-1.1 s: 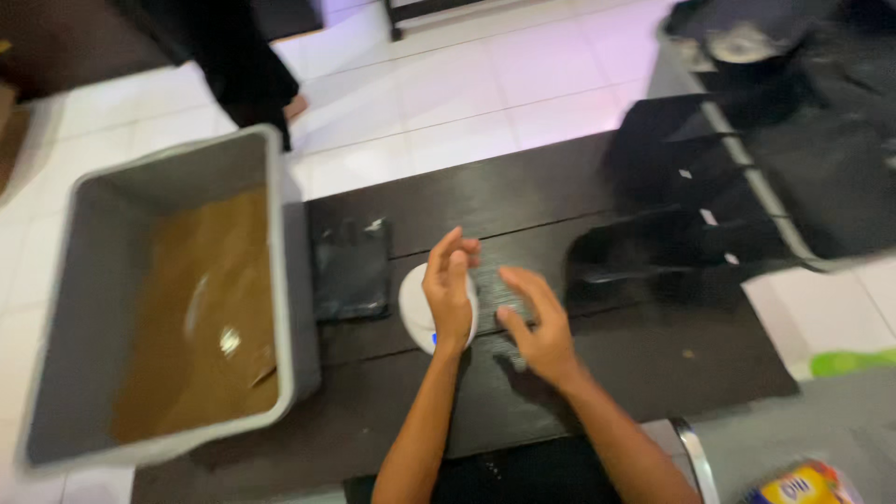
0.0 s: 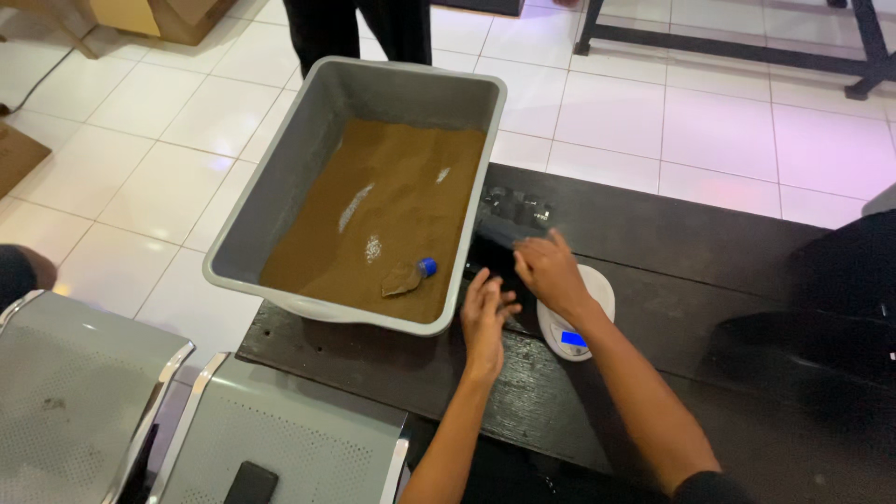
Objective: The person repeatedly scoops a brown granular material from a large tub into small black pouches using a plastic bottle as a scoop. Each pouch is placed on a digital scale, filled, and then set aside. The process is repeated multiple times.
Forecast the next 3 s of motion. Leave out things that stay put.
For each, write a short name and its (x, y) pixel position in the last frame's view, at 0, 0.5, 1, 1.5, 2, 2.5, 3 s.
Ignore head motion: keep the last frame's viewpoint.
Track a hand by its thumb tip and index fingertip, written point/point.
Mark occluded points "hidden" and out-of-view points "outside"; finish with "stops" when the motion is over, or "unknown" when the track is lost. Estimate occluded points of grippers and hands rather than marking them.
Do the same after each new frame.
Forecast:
black plastic pouch: (501, 249) (580, 229) (626, 252) (611, 277) (623, 263) (626, 261) (635, 284)
left hand: (494, 286)/(486, 271) (574, 285)/(560, 254) (611, 286)/(612, 293) (603, 284)/(602, 283) (612, 296)/(594, 309) (659, 332)/(636, 320) (570, 242)/(560, 227)
right hand: (514, 255)/(514, 250) (568, 299)/(575, 262) (624, 301)/(623, 273) (616, 294)/(622, 278) (649, 279)/(651, 282) (626, 318)/(636, 278) (629, 314)/(641, 323)

